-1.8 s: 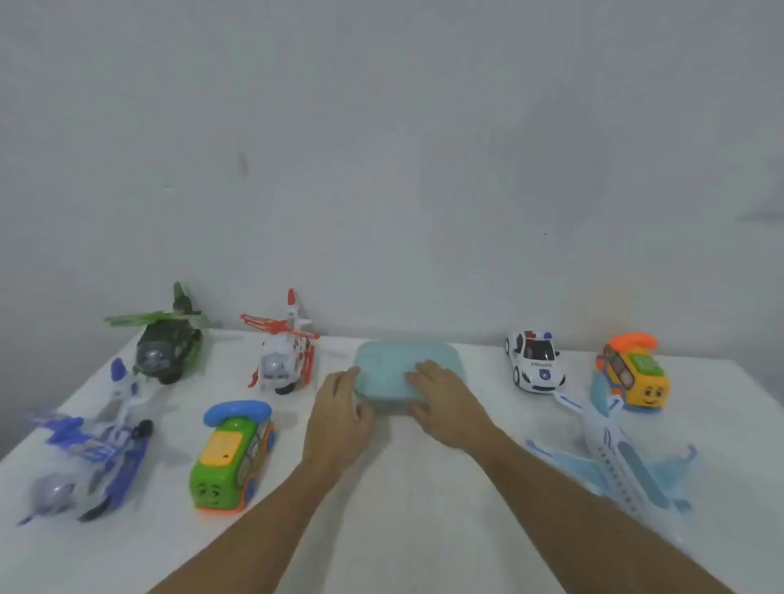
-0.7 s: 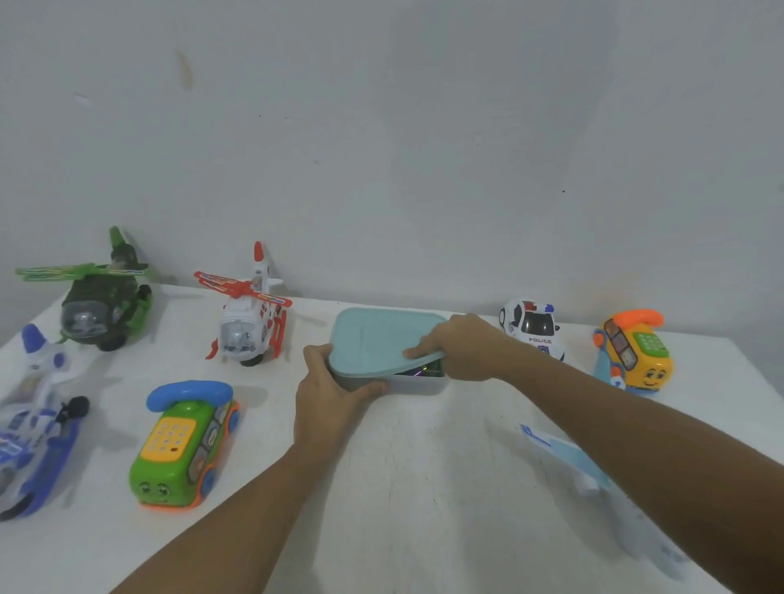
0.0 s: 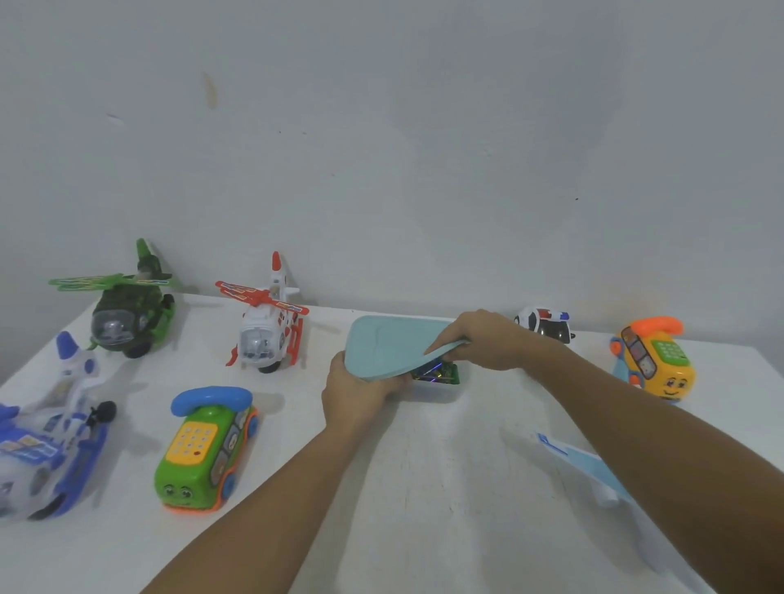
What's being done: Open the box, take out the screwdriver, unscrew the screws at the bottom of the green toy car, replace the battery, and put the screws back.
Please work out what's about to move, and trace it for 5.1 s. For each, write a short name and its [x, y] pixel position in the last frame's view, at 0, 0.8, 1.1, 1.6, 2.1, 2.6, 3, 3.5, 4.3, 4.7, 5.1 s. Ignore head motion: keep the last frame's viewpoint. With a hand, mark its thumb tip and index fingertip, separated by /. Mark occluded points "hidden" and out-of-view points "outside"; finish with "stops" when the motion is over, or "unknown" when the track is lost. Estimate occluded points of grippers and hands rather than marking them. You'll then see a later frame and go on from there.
teal plastic lid: [402, 345] [435, 292] [463, 277] [434, 456] [408, 467] stops
green toy car with orange base: [206, 449] [206, 449] [206, 449] [206, 449] [206, 449] [209, 434] [212, 435] [246, 425] [253, 402] [252, 394] [240, 391]
red-handled screwdriver: hidden [374, 373] [374, 373] [374, 373] [374, 373] [374, 373] [375, 375] [393, 317] [275, 349] [255, 343] [226, 343]
green battery cover: hidden hidden hidden hidden hidden hidden hidden hidden [263, 375] [262, 367] [246, 363]
left hand: [410, 374]/[364, 349] [404, 374]/[369, 357] [402, 372]/[346, 338] [361, 406]/[331, 353] [253, 448]/[257, 422] [230, 461]/[211, 419] [236, 453]/[209, 419] [252, 420]/[221, 411] [218, 405]/[255, 390] [219, 394]/[255, 380] [229, 387]/[256, 383]
right hand: [443, 352]/[423, 350] [470, 286]/[464, 289] [509, 273]/[507, 260] [475, 416]/[457, 403] [425, 437]/[434, 410] [417, 364]/[409, 364] [384, 371]/[375, 370] [391, 318]/[397, 300] [284, 355]/[292, 303] [262, 354]/[267, 300] [225, 356]/[244, 297]

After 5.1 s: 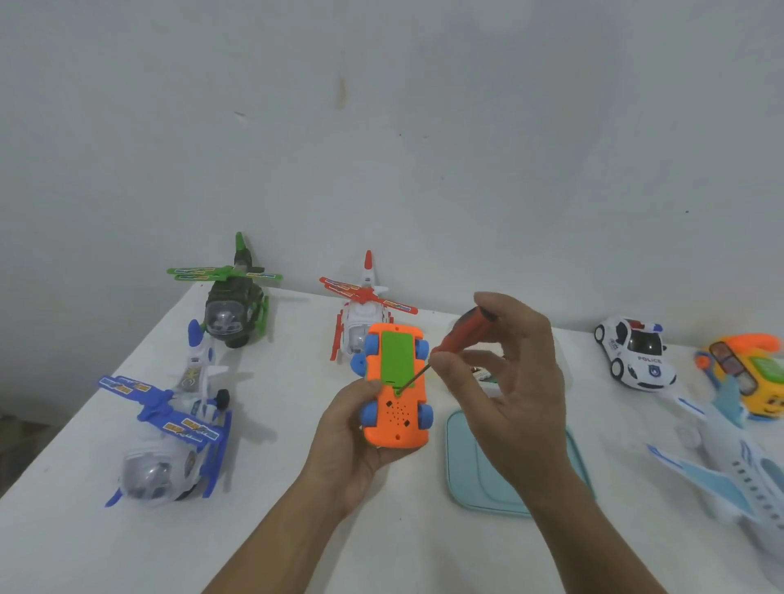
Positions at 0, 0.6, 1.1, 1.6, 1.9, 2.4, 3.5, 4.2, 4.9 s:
green toy car with orange base: [396, 386] [406, 386] [408, 389] [412, 390] [411, 390] [411, 391] [414, 390] [412, 384] [418, 386]
red-handled screwdriver: [456, 340] [442, 348] [440, 344] [446, 346] [446, 345] [441, 339] [472, 327] [512, 358] [520, 379]
left hand: [385, 382]/[404, 379] [391, 381]/[386, 372] [401, 393]/[378, 332] [403, 393]/[387, 335] [404, 394]/[386, 336] [402, 396]/[385, 338] [404, 385]/[381, 329] [402, 378]/[375, 337] [403, 358]/[384, 337]
right hand: [438, 353]/[474, 296] [443, 350]/[440, 304] [440, 352]/[444, 303] [434, 355]/[441, 316] [447, 353]/[444, 307] [429, 358]/[446, 315] [432, 373]/[492, 273] [462, 375]/[548, 329] [462, 387]/[554, 356]

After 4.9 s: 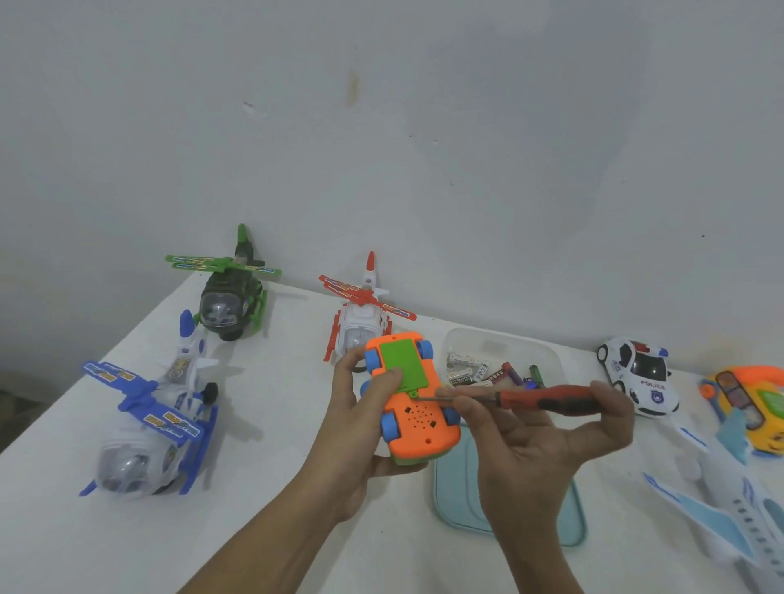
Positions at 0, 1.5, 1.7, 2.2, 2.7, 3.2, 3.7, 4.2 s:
green toy car with orange base: [410, 396] [392, 423] [362, 431] [352, 439] [383, 468] [404, 480] [411, 480] [413, 466]
red-handled screwdriver: [517, 399] [474, 358] [466, 378] [422, 401] [517, 381] [493, 386] [491, 363] [472, 370]
green battery cover: [403, 365] [409, 357] [419, 400] [400, 442] [421, 444] stops
white AA battery: hidden [396, 394] [365, 404] [358, 411] [391, 438] [411, 448] [422, 449] [423, 430]
white AA battery: hidden [381, 395] [351, 404] [342, 411] [375, 437] [394, 445] [405, 444] [405, 430]
left hand: [397, 367]/[379, 343] [378, 387]/[368, 360] [354, 405]/[348, 380] [343, 415]/[332, 382] [375, 444]/[366, 402] [395, 450]/[382, 407] [407, 449]/[395, 410] [407, 436]/[398, 397]
right hand: [456, 402]/[554, 378] [436, 346]/[429, 355] [445, 367]/[443, 387] [411, 398]/[421, 409] [480, 374]/[488, 379] [453, 393]/[464, 393] [461, 373]/[470, 377] [464, 387]/[445, 383]

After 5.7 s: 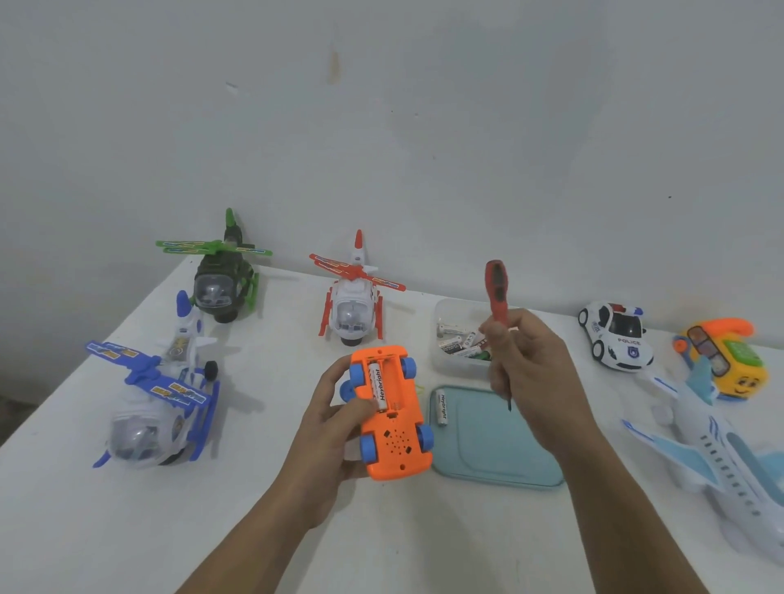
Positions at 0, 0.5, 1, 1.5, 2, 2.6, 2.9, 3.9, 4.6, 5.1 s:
green toy car with orange base: [388, 412] [404, 410] [406, 398] [408, 390] [407, 392] [399, 397] [378, 383] [342, 388] [343, 387] [366, 388]
red-handled screwdriver: [500, 312] hidden [500, 336] [510, 332] [515, 307] [439, 338] [490, 365] [381, 337] [360, 310] [400, 322]
white AA battery: [377, 386] [394, 384] [392, 372] [393, 364] [400, 369] [406, 383] [464, 393] hidden hidden [449, 403]
left hand: [375, 393]/[368, 357] [390, 393]/[379, 357] [390, 389]/[376, 345] [393, 383]/[376, 342] [397, 385]/[380, 339] [401, 393]/[376, 336] [375, 381]/[359, 337] [335, 386]/[315, 340] [330, 386]/[315, 340] [358, 386]/[339, 343]
right hand: [489, 318]/[481, 335] [457, 349]/[446, 344] [443, 374]/[451, 370] [446, 378]/[460, 376] [472, 358]/[479, 342] [408, 376]/[416, 398] [467, 388]/[475, 409] [417, 362]/[413, 350] [404, 351]/[396, 319] [470, 349]/[458, 347]

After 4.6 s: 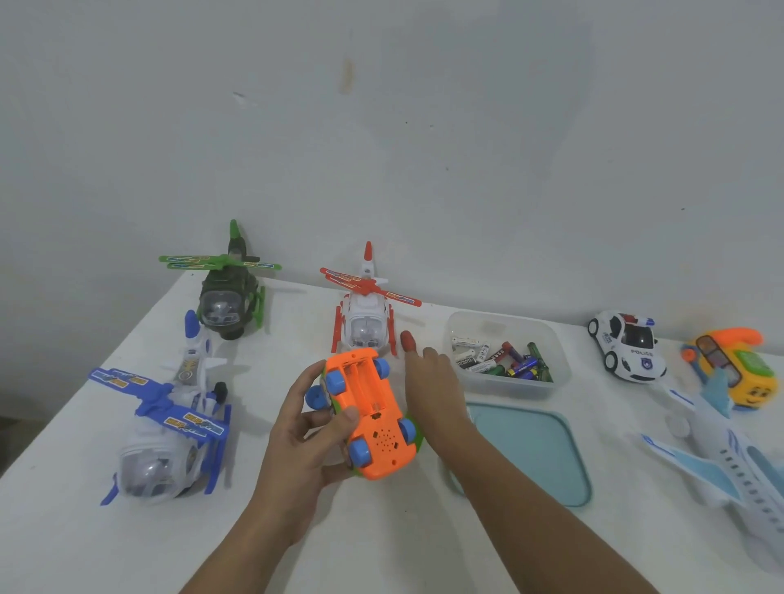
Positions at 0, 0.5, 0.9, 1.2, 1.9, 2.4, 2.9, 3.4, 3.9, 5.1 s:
green toy car with orange base: [369, 413] [392, 413] [403, 415] [416, 419] [421, 421] [424, 418] [418, 409] [405, 398] [412, 398] [412, 406]
red-handled screwdriver: [409, 347] [432, 361] stops
white AA battery: hidden hidden [490, 351] [479, 333] [413, 397] [414, 390] [409, 386] [389, 376] [397, 376] [399, 381]
white AA battery: hidden hidden hidden hidden hidden hidden hidden hidden [472, 339] [412, 374]
left hand: [356, 412]/[337, 363] [385, 412]/[363, 366] [390, 414]/[373, 368] [412, 410]/[383, 369] [423, 413]/[392, 368] [416, 415]/[394, 361] [408, 405]/[386, 360] [392, 396]/[370, 350] [398, 397]/[379, 352] [399, 397]/[372, 346]
right hand: [420, 368]/[411, 334] [487, 364]/[474, 362] [496, 355]/[493, 350] [480, 333]/[469, 307] [427, 412]/[413, 396] [426, 411]/[412, 389] [428, 396]/[400, 386] [477, 345]/[468, 352] [477, 335]/[476, 335] [409, 353]/[401, 351]

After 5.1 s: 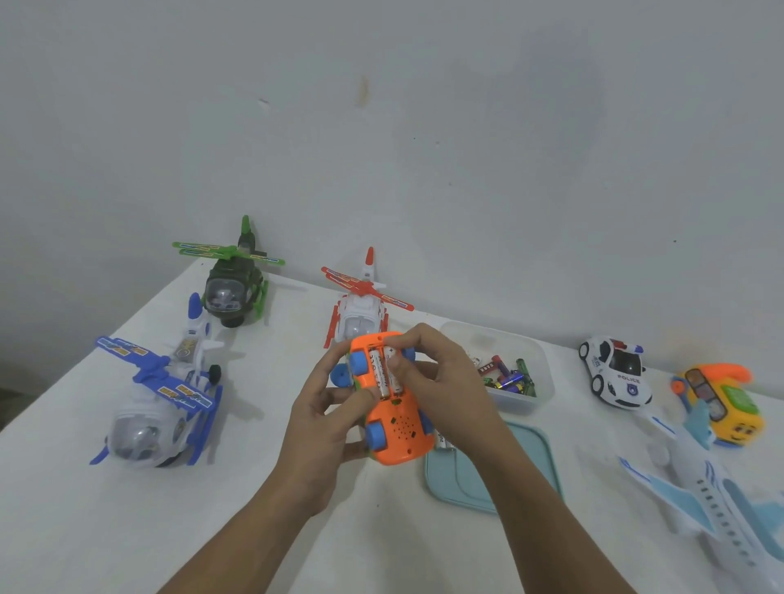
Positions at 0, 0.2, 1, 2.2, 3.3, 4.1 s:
green toy car with orange base: [390, 398] [388, 402] [367, 391] [341, 392] [352, 399] [367, 396]
green battery cover: hidden hidden hidden [390, 443] [410, 332] [369, 364]
white AA battery: [380, 374] [378, 377] [357, 369] [328, 368] [341, 375] hidden
white AA battery: [393, 370] [392, 373] [370, 367] [341, 365] [355, 372] hidden
left hand: [377, 387]/[358, 339] [377, 386]/[353, 341] [358, 387]/[337, 342] [327, 388]/[315, 356] [337, 391]/[328, 359] [358, 393]/[346, 350]
right hand: [392, 349]/[386, 347] [389, 353]/[389, 331] [375, 348]/[371, 329] [400, 419]/[402, 411] [430, 338]/[419, 325] [383, 399]/[380, 372]

